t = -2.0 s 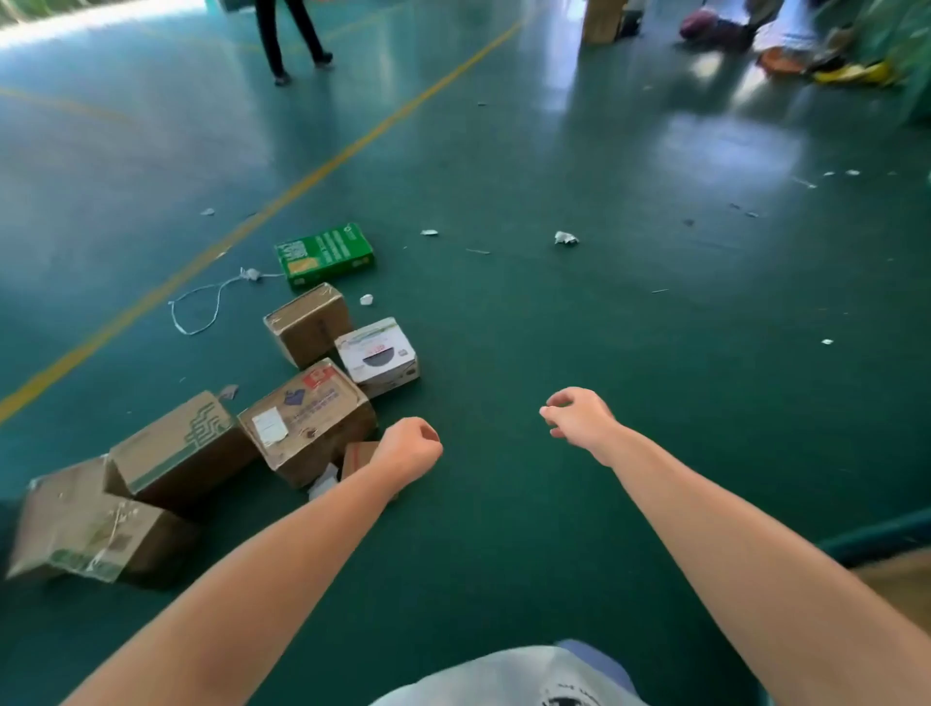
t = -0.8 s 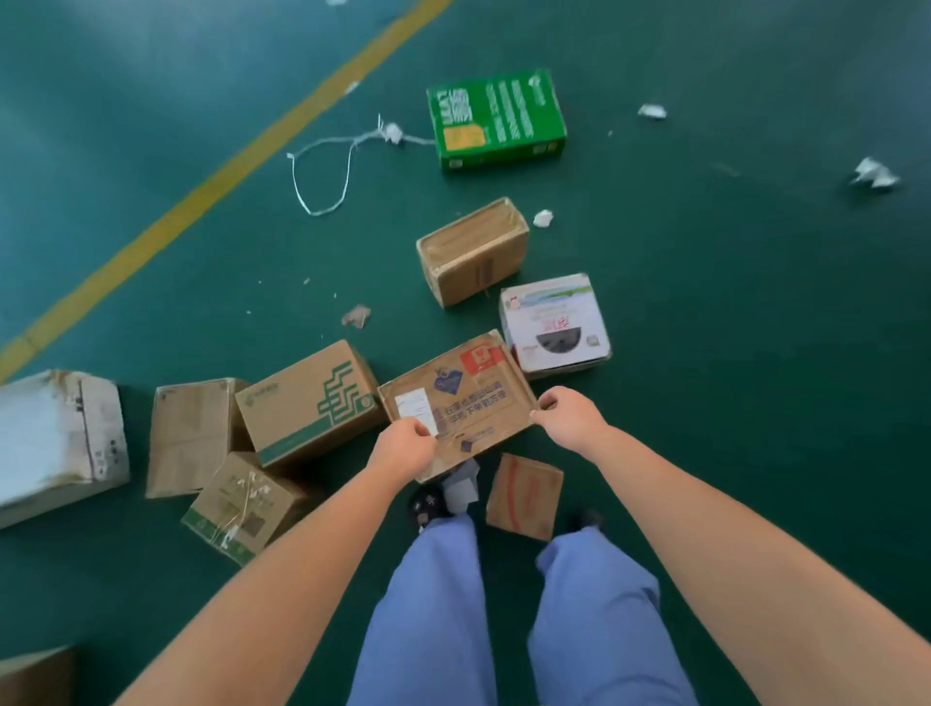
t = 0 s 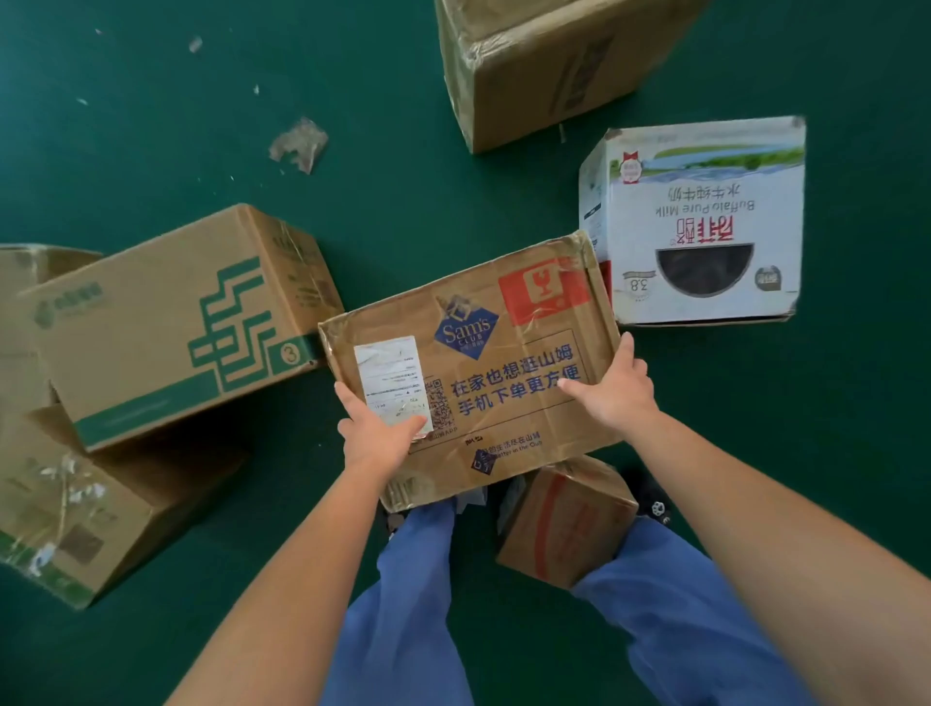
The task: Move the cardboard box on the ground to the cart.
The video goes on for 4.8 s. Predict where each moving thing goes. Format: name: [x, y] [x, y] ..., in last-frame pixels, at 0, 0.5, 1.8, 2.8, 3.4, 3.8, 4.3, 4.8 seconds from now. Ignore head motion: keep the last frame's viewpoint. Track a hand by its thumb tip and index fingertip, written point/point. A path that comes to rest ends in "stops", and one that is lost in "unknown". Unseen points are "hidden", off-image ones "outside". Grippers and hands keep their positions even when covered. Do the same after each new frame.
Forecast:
brown Sam's Club cardboard box: [473, 371] [517, 418] hidden hidden hidden hidden hidden outside
left hand: [420, 420]/[332, 389] [405, 485]/[288, 412] unknown
right hand: [560, 377]/[631, 333] [693, 414]/[841, 345] unknown

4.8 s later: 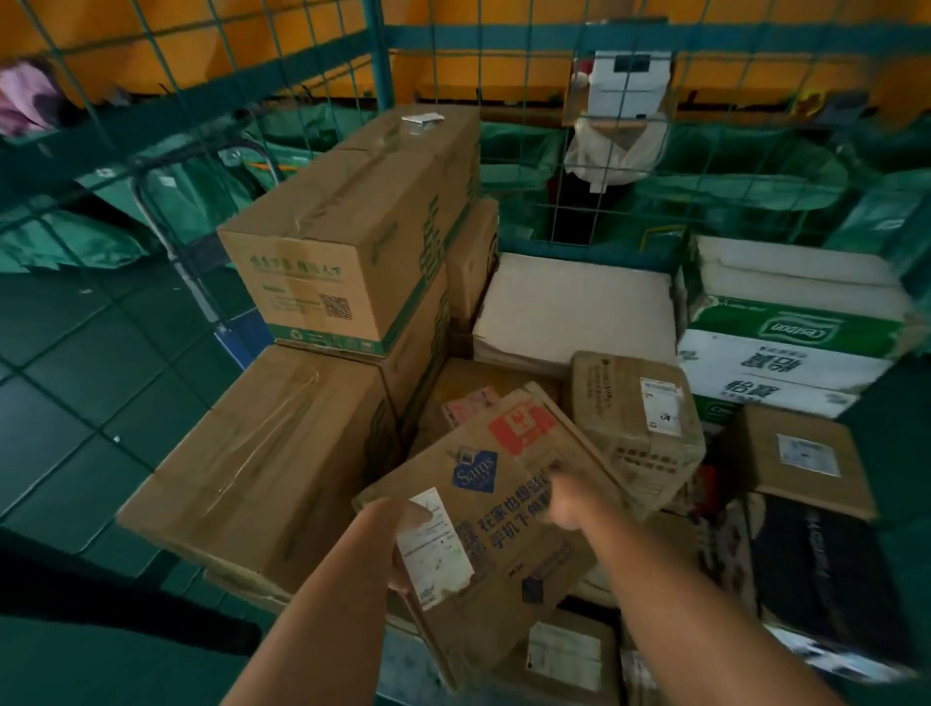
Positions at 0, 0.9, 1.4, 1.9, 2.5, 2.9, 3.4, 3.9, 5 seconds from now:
brown Sam's Club cardboard box: [487, 517] [475, 528] [465, 460] [477, 394] [480, 391] [482, 405] [482, 405] [482, 405] hidden
left hand: [430, 524]/[400, 547] [421, 481]/[403, 474] [401, 417]/[383, 401] [427, 396]/[419, 373] [435, 406]/[425, 394] [401, 356]/[407, 363] [373, 380]/[374, 389] outside unknown
right hand: [533, 515]/[543, 486] [531, 501]/[571, 480] [521, 430]/[538, 394] [526, 384]/[533, 344] [517, 397]/[525, 371] [509, 347]/[520, 344] [521, 357]/[519, 360] [367, 566]/[373, 576] unknown

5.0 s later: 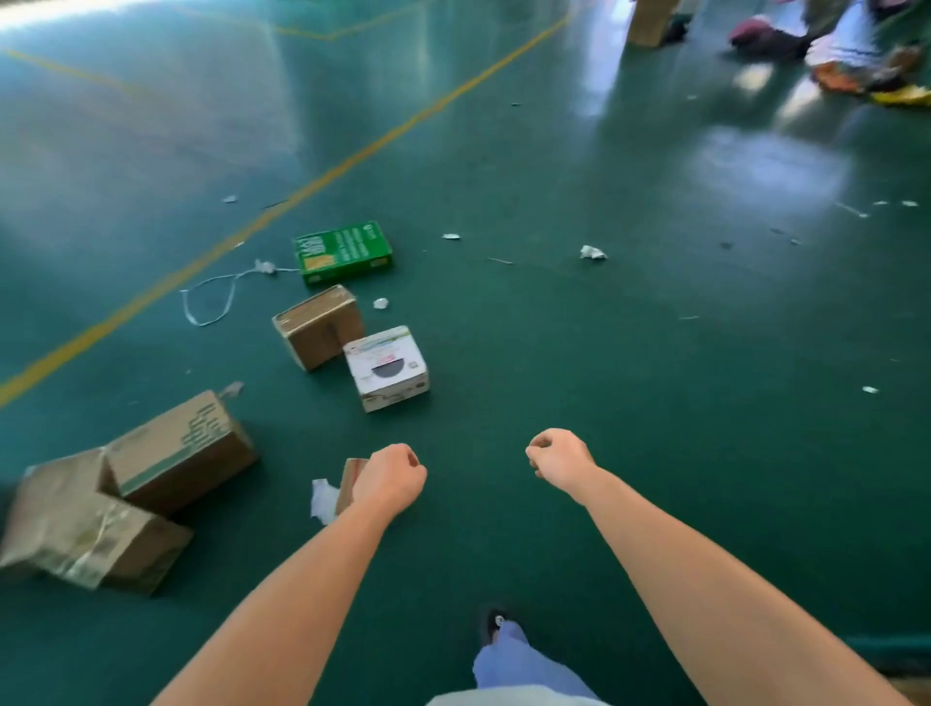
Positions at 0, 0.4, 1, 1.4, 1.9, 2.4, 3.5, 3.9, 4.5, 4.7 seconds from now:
small brown box with green print and QR code: [119, 546] [119, 546] [119, 546] [119, 546] [119, 546] [112, 558] [54, 442] [206, 441] outside outside
left hand: [408, 464]/[416, 470] [311, 449]/[319, 456] [119, 485]/[133, 487] [21, 481]/[32, 485] [12, 517]/[14, 522] [71, 554]/[42, 584] outside [144, 387]/[148, 369] outside/[494, 649] outside
right hand: [527, 446]/[524, 447] [412, 398]/[413, 401] [228, 411]/[233, 416] [121, 416]/[126, 421] [82, 469]/[94, 471] [105, 525]/[126, 512] [17, 399]/[87, 393] [174, 406]/[233, 419] outside outside

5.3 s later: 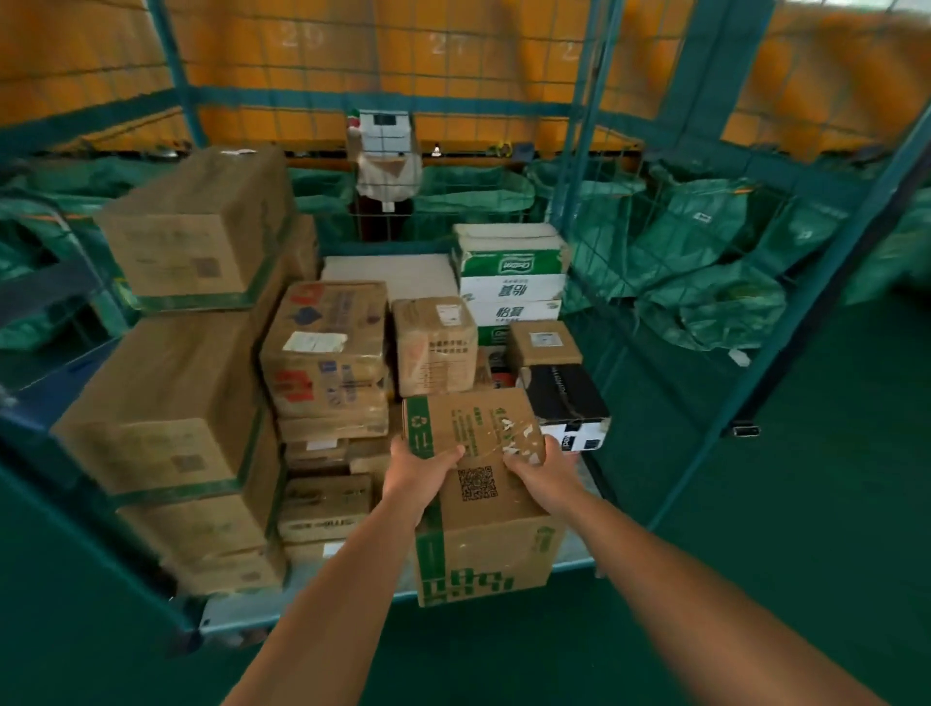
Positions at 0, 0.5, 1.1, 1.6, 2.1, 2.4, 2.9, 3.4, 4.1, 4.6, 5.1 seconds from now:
small brown box with green print and QR code: [480, 488] [504, 377] [506, 309] [495, 293] [534, 272] [556, 282] [553, 306] [550, 311] stops
left hand: [459, 445]/[417, 439] [480, 323]/[461, 343] [467, 273]/[461, 305] [451, 257]/[437, 265] [526, 226]/[509, 252] [549, 255]/[530, 259] [545, 293]/[529, 287] [545, 300]/[520, 290] [525, 274]/[530, 277] [510, 327]/[514, 332] [571, 458]/[570, 467]
right hand: [501, 450]/[524, 440] [555, 333]/[550, 340] [531, 248]/[531, 279] [527, 247]/[542, 289] [567, 244]/[596, 250] [581, 266]/[597, 258] [564, 297]/[580, 286] [563, 300]/[576, 290] [575, 281]/[582, 274] [583, 330]/[581, 336] [648, 493]/[643, 502]

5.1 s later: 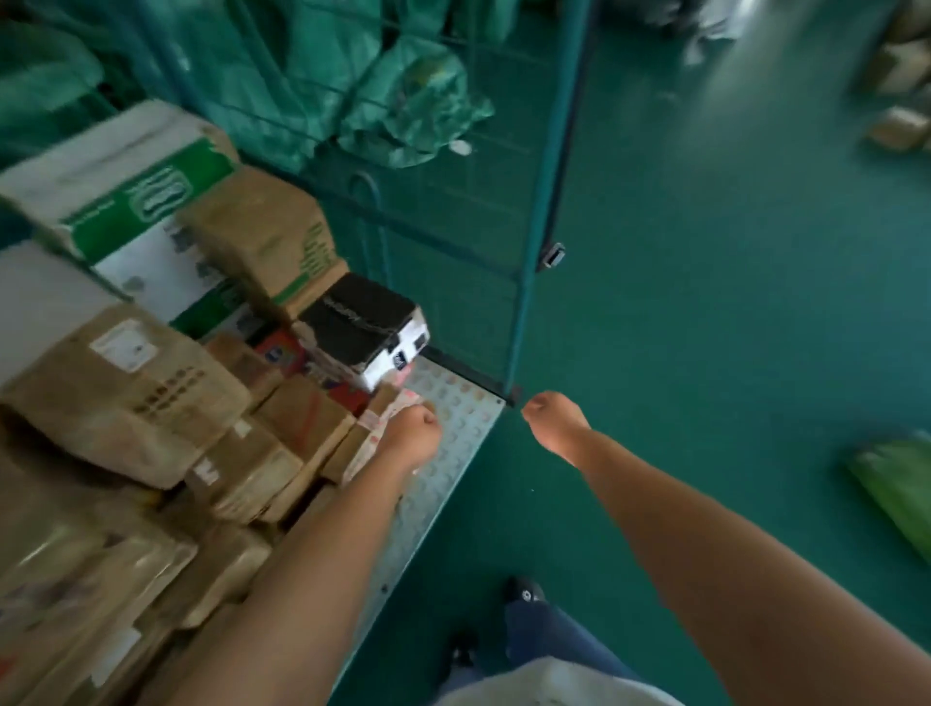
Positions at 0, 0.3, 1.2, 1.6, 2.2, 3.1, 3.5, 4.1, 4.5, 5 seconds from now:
flat olive-green tea oil box: [899, 488] [899, 488] [899, 488] [899, 488] [899, 488] [905, 496] [886, 502] outside outside outside
left hand: [442, 429]/[448, 440] [543, 477]/[548, 492] outside outside outside outside/[910, 442] [902, 464]/[868, 433] outside outside outside
right hand: [539, 411]/[536, 416] [679, 520]/[669, 519] outside outside outside outside outside outside outside outside

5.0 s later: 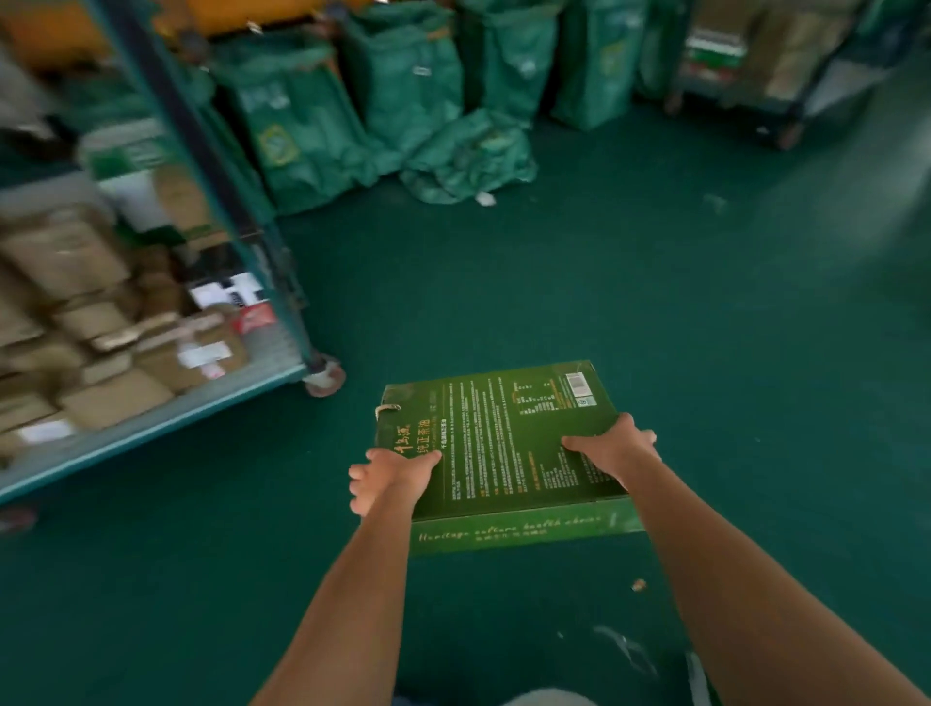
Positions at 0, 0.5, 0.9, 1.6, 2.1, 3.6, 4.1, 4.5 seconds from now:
flat olive-green tea oil box: [502, 451] [237, 366] [152, 303] outside outside outside outside outside
left hand: [428, 448]/[363, 455] [146, 382]/[109, 410] [60, 316]/[37, 347] outside outside outside outside outside
right hand: [551, 436]/[606, 423] [268, 328]/[327, 296] [172, 254]/[213, 225] outside/[14, 187] outside outside/[0, 127] outside/[19, 160] [3, 186]/[26, 173]

